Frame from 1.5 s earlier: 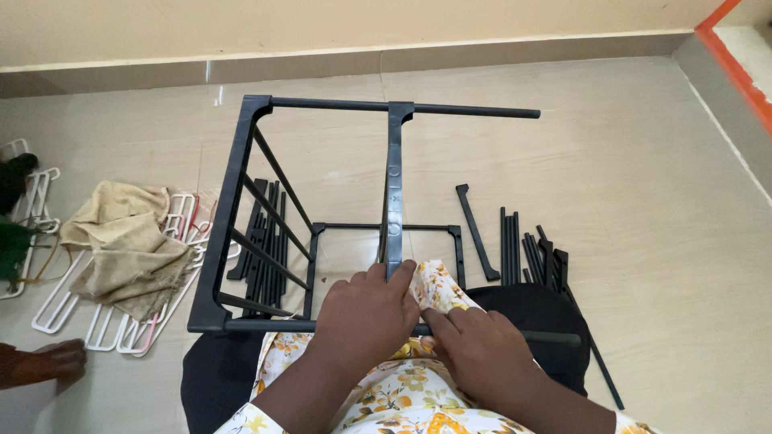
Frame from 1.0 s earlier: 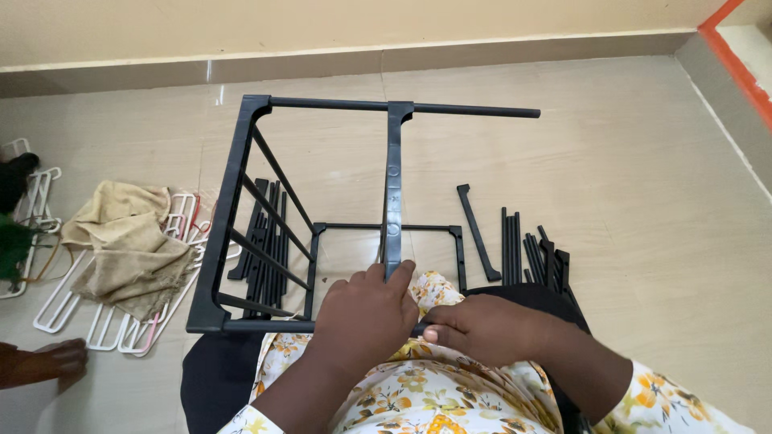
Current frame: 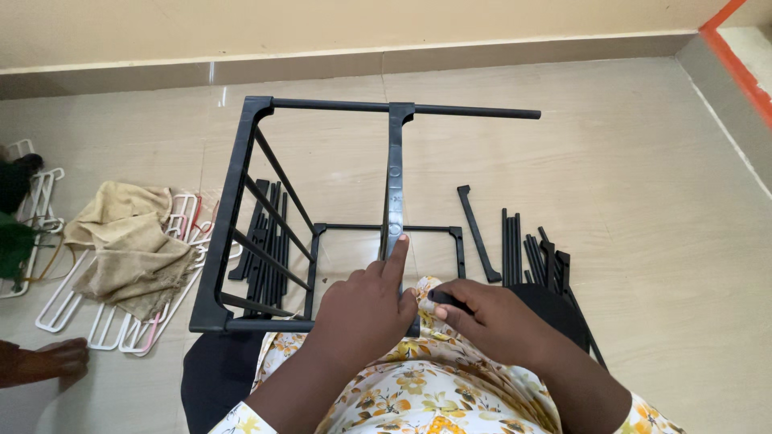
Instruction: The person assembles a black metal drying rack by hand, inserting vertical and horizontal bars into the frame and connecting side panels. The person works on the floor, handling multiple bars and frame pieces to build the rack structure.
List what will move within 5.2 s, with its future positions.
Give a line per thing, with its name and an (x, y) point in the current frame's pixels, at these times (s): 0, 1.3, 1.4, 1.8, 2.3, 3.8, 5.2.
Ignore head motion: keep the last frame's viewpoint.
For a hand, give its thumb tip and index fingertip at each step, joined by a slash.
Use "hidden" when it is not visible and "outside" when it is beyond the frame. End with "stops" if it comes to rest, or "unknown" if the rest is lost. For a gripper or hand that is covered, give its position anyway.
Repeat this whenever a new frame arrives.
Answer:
black rack frame: (323, 224) (324, 223) (324, 222) (316, 225) (315, 221) (317, 199) (318, 199)
short black rod: (482, 311) (444, 247) stops
short black rod: (478, 112) (478, 112) (478, 112) (478, 112) (473, 103) (474, 106) (452, 183)
left hand: (410, 296)/(398, 240) (408, 267)/(395, 217) (408, 268)/(395, 216) (408, 221)/(390, 215) (400, 151)/(398, 109) stops
right hand: (440, 311)/(436, 297) (476, 312)/(473, 309) (471, 309)/(471, 309) (441, 221)/(433, 212) (427, 129)/(425, 107) (417, 121)/(426, 117) (432, 191)/(433, 186)

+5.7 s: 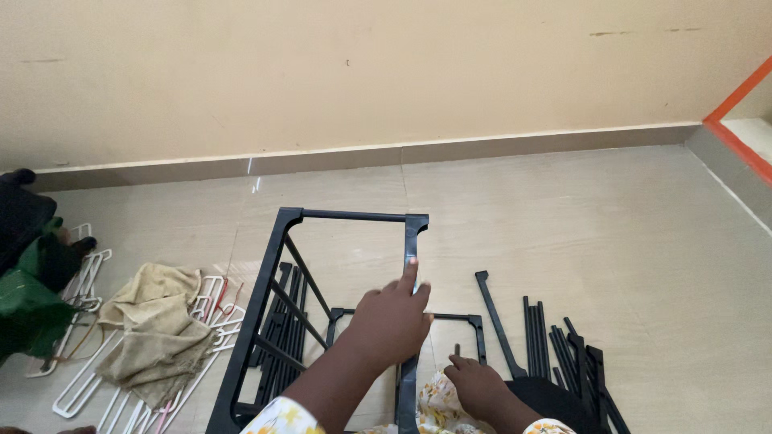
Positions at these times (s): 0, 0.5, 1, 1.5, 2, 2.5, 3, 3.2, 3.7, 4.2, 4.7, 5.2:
black rack frame: (335, 316) (334, 322) (335, 328) (336, 327) (335, 328) (337, 326) (325, 322) (325, 317) (355, 323) (370, 331) stops
short black rod: (353, 216) (353, 216) (353, 216) (353, 216) (353, 216) (353, 216) (353, 216) (353, 216) (356, 222) (355, 226) (353, 234) (355, 236)
left hand: (427, 319)/(421, 287) (395, 432)/(390, 388) outside/(390, 433) outside/(397, 418) outside/(388, 432) outside (406, 337)/(406, 308) (403, 282)/(405, 243) (407, 233)/(402, 209) (417, 231)/(412, 223) (419, 234)/(416, 236) (422, 234)/(419, 236)
right hand: (462, 391)/(451, 378) (435, 365)/(421, 378) (405, 377)/(394, 391) (406, 381)/(401, 397) (405, 380)/(397, 393) (415, 376)/(414, 392) (418, 329)/(400, 355) (418, 311)/(416, 351) (432, 324)/(435, 361) (414, 248)/(437, 244) (415, 259)/(416, 230) (417, 260)/(425, 232)

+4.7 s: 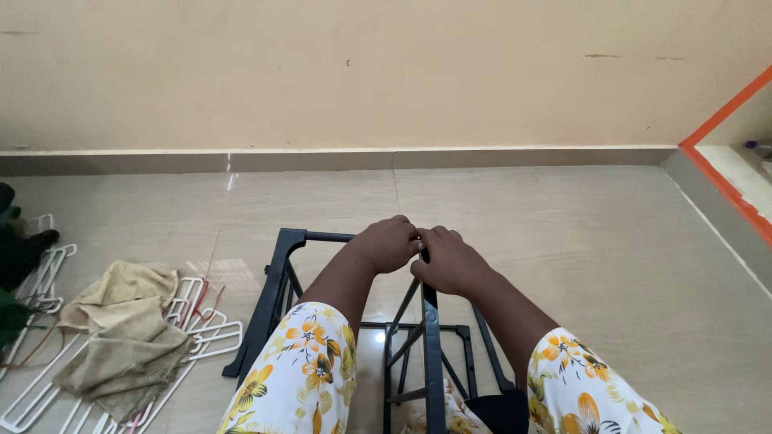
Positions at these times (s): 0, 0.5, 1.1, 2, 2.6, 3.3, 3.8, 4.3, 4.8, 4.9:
black rack frame: (374, 338) (372, 338) (370, 341) (342, 352) (353, 354) (381, 336) stops
short black rod: (358, 240) (361, 243) (356, 241) (304, 307) stops
left hand: (421, 242)/(416, 243) (424, 242)/(419, 244) (416, 250)/(413, 226) outside/(285, 395) outside/(285, 420) outside outside outside/(282, 402) outside/(363, 433) outside/(360, 431)
right hand: (418, 268)/(419, 238) (421, 269)/(428, 240) (407, 277)/(442, 235) outside/(441, 407) outside/(479, 394) (531, 360)/(520, 344) (537, 349)/(550, 326) outside outside outside

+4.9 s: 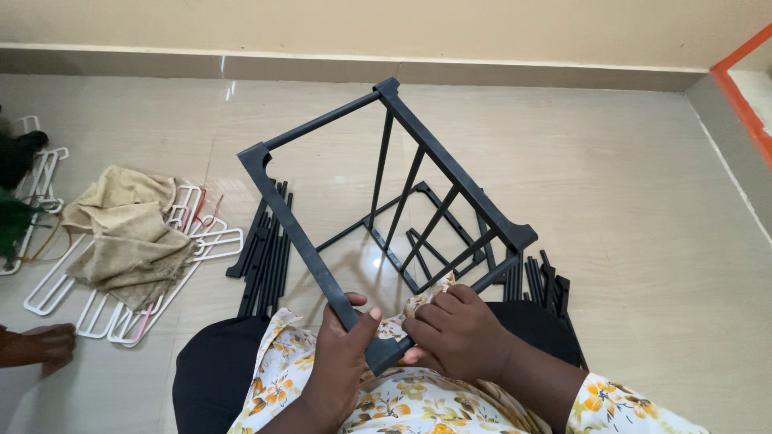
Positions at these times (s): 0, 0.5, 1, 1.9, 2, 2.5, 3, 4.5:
short black rod: (458, 299) (453, 302) (458, 308) (465, 323) (464, 321) (462, 320) (470, 323) hidden
left hand: (375, 312)/(364, 302) (374, 316)/(364, 302) (374, 315)/(364, 299) (375, 317)/(367, 300) (373, 316)/(365, 300) (372, 316)/(362, 298) (370, 318)/(362, 300) (328, 266)/(291, 237)
right hand: (403, 358)/(408, 325) (392, 336)/(423, 336) (399, 346)/(418, 336) (407, 363)/(407, 349) (406, 362)/(407, 350) (405, 368)/(392, 345) (414, 367)/(387, 346) (353, 296)/(345, 278)

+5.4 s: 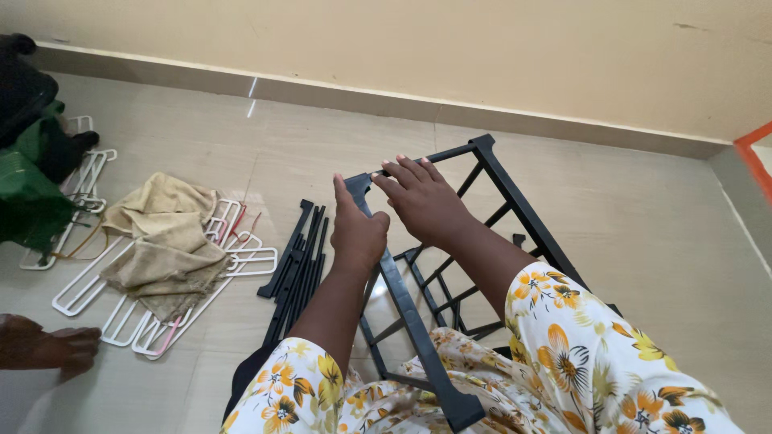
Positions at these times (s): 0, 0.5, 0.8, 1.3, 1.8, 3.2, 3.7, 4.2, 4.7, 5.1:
black rack frame: (452, 277) (446, 263) (444, 262) (446, 265) (443, 264) (448, 266) (460, 279) (459, 276) (443, 278) (433, 273)
short black rod: (422, 162) (421, 159) (422, 160) (421, 159) (423, 161) (453, 157) (432, 233) (489, 332) (523, 363) (521, 355)
left hand: (382, 220)/(332, 178) (383, 216)/(336, 175) (384, 218)/(338, 177) (384, 218)/(339, 177) (386, 218)/(339, 175) (380, 218)/(336, 177) (382, 215)/(333, 176) (407, 284)/(350, 238) (434, 372)/(364, 306) (417, 376)/(357, 305)
right hand: (392, 202)/(376, 175) (373, 188)/(377, 175) (375, 192)/(383, 181) (375, 191)/(381, 181) (380, 183)/(381, 176) (407, 198)/(416, 192) (409, 251)/(403, 239) (464, 326)/(463, 317) (511, 370)/(507, 352) (610, 301)/(585, 290)

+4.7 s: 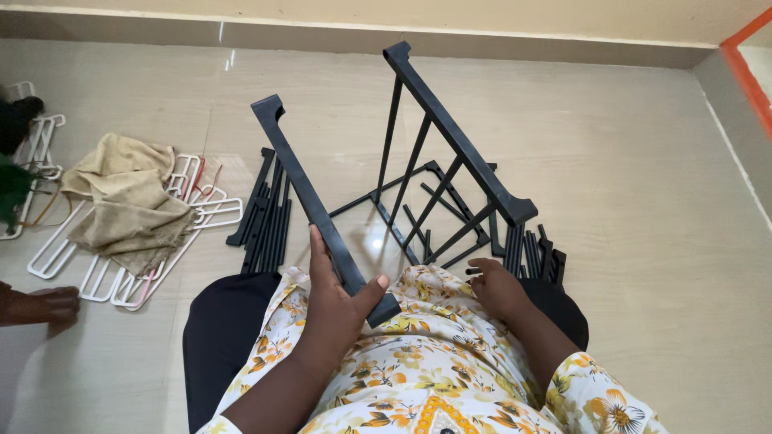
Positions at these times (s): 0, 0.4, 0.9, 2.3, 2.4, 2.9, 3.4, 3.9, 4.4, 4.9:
black rack frame: (386, 193) (381, 192) (363, 195) (349, 196) (349, 196) (350, 197) (346, 199) stops
left hand: (382, 278)/(314, 227) (368, 283)/(308, 228) (298, 262)/(270, 198) (421, 279)/(427, 270) (424, 279)/(430, 273) (434, 275)/(438, 277) (428, 276)/(436, 272) (433, 275)/(439, 269) (436, 273)/(449, 267) (435, 279)/(439, 263)
right hand: (476, 281)/(473, 266) (555, 201)/(534, 195) (465, 237)/(454, 226) (416, 264)/(418, 292) (416, 267)/(416, 291) (418, 269)/(415, 291) (419, 267)/(424, 298) (415, 270)/(419, 297) (420, 266)/(423, 293) (412, 282)/(429, 245)

